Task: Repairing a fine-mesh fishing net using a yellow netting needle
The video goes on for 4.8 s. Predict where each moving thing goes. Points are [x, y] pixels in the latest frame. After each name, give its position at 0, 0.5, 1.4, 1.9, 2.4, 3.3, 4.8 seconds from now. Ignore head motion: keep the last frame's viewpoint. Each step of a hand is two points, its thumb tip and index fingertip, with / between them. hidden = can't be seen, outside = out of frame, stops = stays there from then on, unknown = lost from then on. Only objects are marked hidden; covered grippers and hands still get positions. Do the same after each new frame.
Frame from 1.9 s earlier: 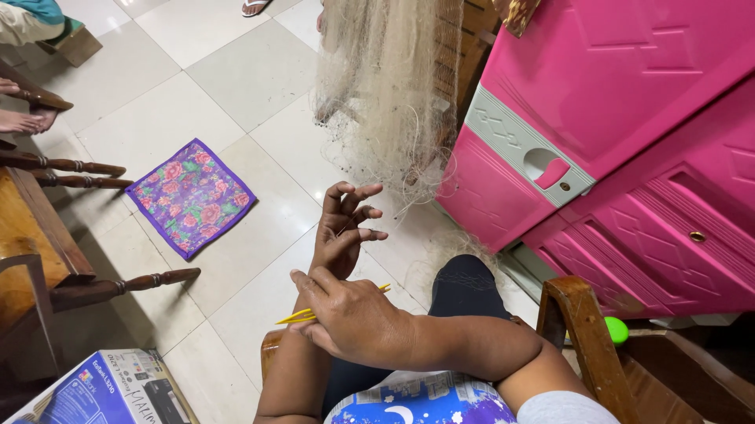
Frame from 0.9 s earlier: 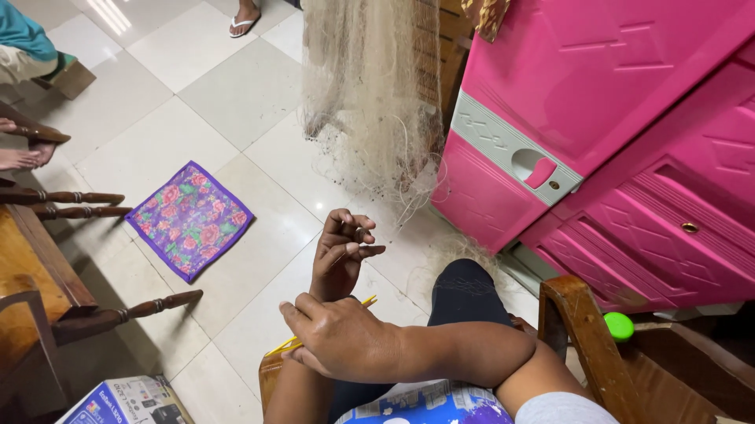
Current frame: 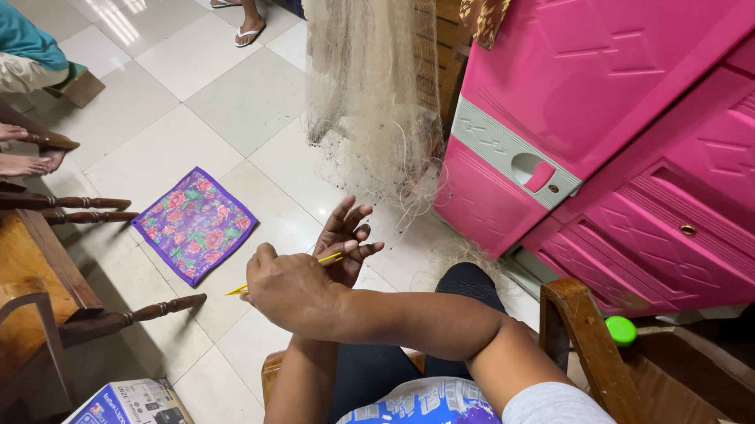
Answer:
yellow netting needle: [285, 274] [284, 283] [347, 337] [349, 335] [391, 230] [347, 239] [336, 317]
left hand: [355, 247]/[351, 200] [351, 247]/[352, 203] [351, 244]/[356, 210] [347, 234]/[351, 242] [335, 227]/[342, 234] [349, 224]/[351, 232] [328, 229]/[328, 230]
right hand: [251, 295]/[266, 264] [246, 304]/[263, 274] [316, 368]/[309, 317] [315, 369]/[310, 315] [382, 229]/[375, 225] [334, 247]/[336, 248] [305, 332]/[290, 284]

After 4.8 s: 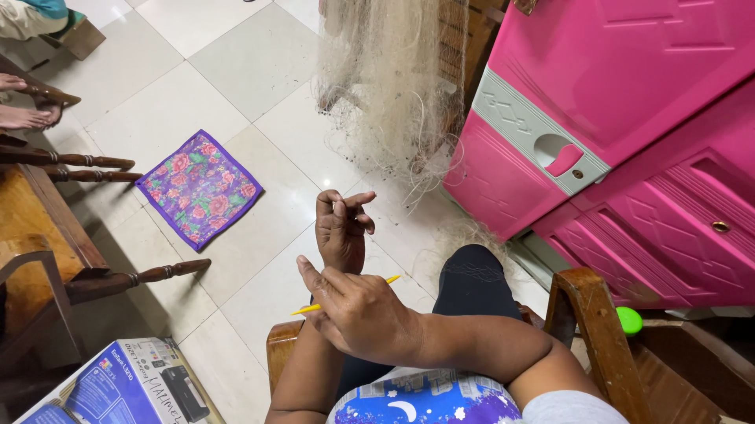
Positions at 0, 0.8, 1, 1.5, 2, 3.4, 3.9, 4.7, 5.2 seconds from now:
yellow netting needle: [346, 296] [307, 277] [300, 292] [312, 296] [422, 206] [315, 353] [285, 411] [312, 355] [317, 358]
left hand: [339, 203]/[339, 204] [323, 216]/[335, 201] [344, 210]/[345, 207] [361, 212]/[359, 192] [342, 192]/[362, 198] [357, 197]/[377, 203] [371, 198]/[377, 205] [366, 210]/[368, 199] [372, 209]/[371, 214]
right hand: [312, 309]/[299, 259] [263, 291]/[259, 232] [267, 307]/[249, 255] [267, 319]/[261, 265] [381, 211]/[371, 199] [297, 375]/[300, 380] [299, 407]/[280, 403] [306, 407]/[286, 404] outside/[304, 419]

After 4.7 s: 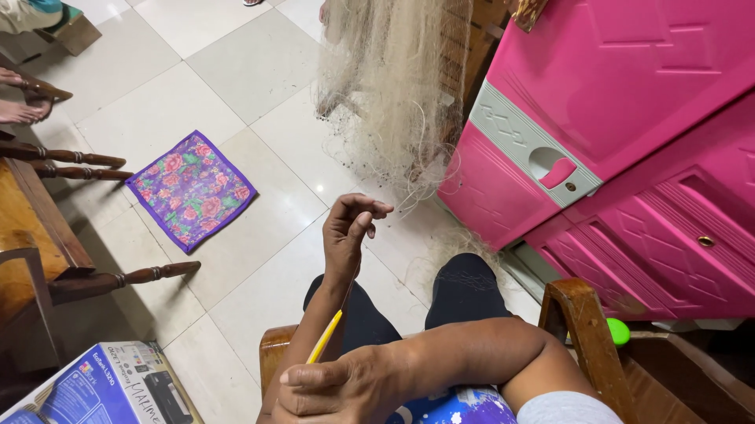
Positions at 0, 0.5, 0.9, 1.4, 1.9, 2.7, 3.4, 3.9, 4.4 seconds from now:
yellow netting needle: [313, 359] [320, 363] [438, 234] [422, 201] [409, 207] [375, 218] [413, 231] [420, 224] [431, 254]
left hand: [369, 215]/[370, 205] [374, 214]/[373, 220] [352, 206]/[354, 212] [352, 211]/[357, 214] [353, 214]/[357, 218] [362, 209]/[365, 215] [370, 207]/[364, 207] [364, 220]/[359, 195] [384, 222]/[379, 212]
right hand: [306, 412]/[285, 409] outside [401, 242]/[393, 243] [388, 205]/[392, 203] [386, 208]/[390, 206] [369, 222]/[368, 224] [394, 232]/[388, 221] [397, 217]/[387, 215] [415, 235]/[409, 235]

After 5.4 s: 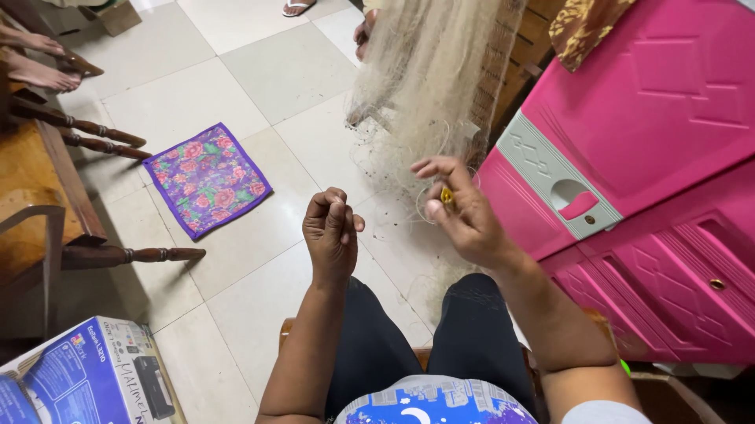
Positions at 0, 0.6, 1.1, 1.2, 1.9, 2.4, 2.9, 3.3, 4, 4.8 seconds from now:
yellow netting needle: [446, 196] [354, 121] [351, 174] [348, 180] [344, 196] [334, 205] [317, 197] [261, 156] [252, 54] [275, 52]
left hand: [336, 203]/[338, 206] [331, 198]/[332, 201] [344, 197]/[342, 196] [345, 198]/[346, 197] [361, 208]/[355, 197] [305, 207]/[313, 211] [294, 213]/[304, 214] [316, 194]/[322, 197] [350, 198]/[351, 185] [374, 198]/[375, 200]
right hand: [429, 201]/[420, 179] [349, 131]/[368, 152] [367, 205]/[351, 195] [351, 207]/[341, 195] [345, 188]/[333, 181] [336, 203]/[327, 200] [318, 202]/[314, 198] [258, 153]/[255, 151] [244, 44]/[235, 25] [263, 41]/[253, 23]

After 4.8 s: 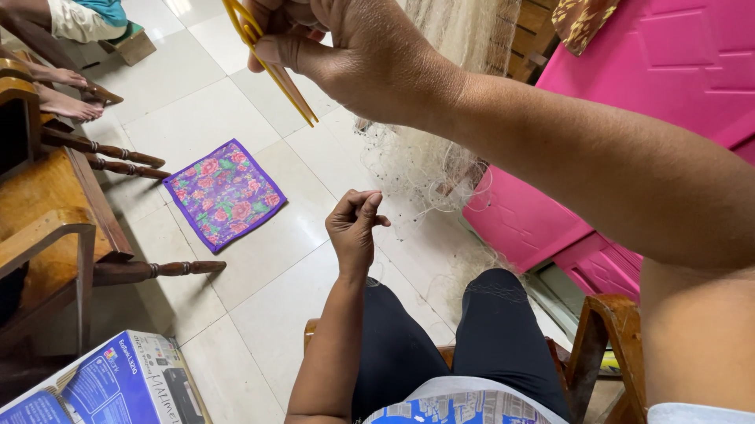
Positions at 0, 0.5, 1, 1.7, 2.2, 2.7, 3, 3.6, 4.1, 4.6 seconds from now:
yellow netting needle: [269, 59] [283, 57] [302, 92] [430, 182] [408, 187] [396, 190] [371, 199] [419, 269] [451, 185] [436, 196]
left hand: [377, 197]/[379, 198] [384, 202]/[386, 197] [378, 198]/[381, 200] [373, 197]/[375, 196] [373, 198]/[377, 198] [379, 196]/[378, 203] [375, 202]/[380, 205] [379, 199]/[381, 200] [392, 208]/[389, 203] [392, 208]/[387, 206]
right hand: [257, 49]/[246, 32] [272, 49]/[268, 34] [329, 92]/[327, 98] [408, 186]/[403, 186] [403, 186]/[400, 184] [384, 190]/[386, 187] [364, 200]/[360, 199] [396, 276]/[396, 248] [414, 189]/[400, 179] [404, 198]/[387, 191]

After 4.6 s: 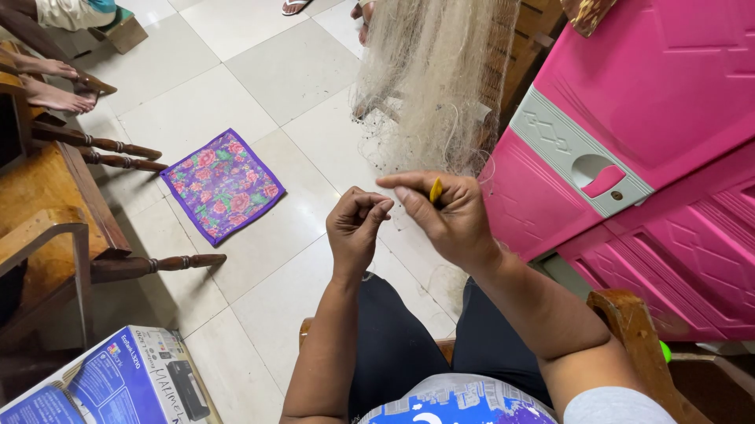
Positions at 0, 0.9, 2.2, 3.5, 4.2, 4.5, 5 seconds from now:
yellow netting needle: [435, 191] [403, 215] [403, 216] [415, 164] [481, 73] [452, 164] [436, 191]
left hand: [391, 202]/[385, 199] [368, 206]/[385, 191] [361, 194]/[390, 205] [375, 200]/[399, 198] [391, 199]/[387, 213] [374, 191]/[387, 209] [371, 190]/[385, 213]
right hand: [401, 194]/[383, 187] [408, 211]/[389, 211] [399, 212]/[406, 207] [419, 155]/[415, 149] [484, 42]/[496, 36] [420, 166]/[412, 169] [404, 190]/[402, 192]

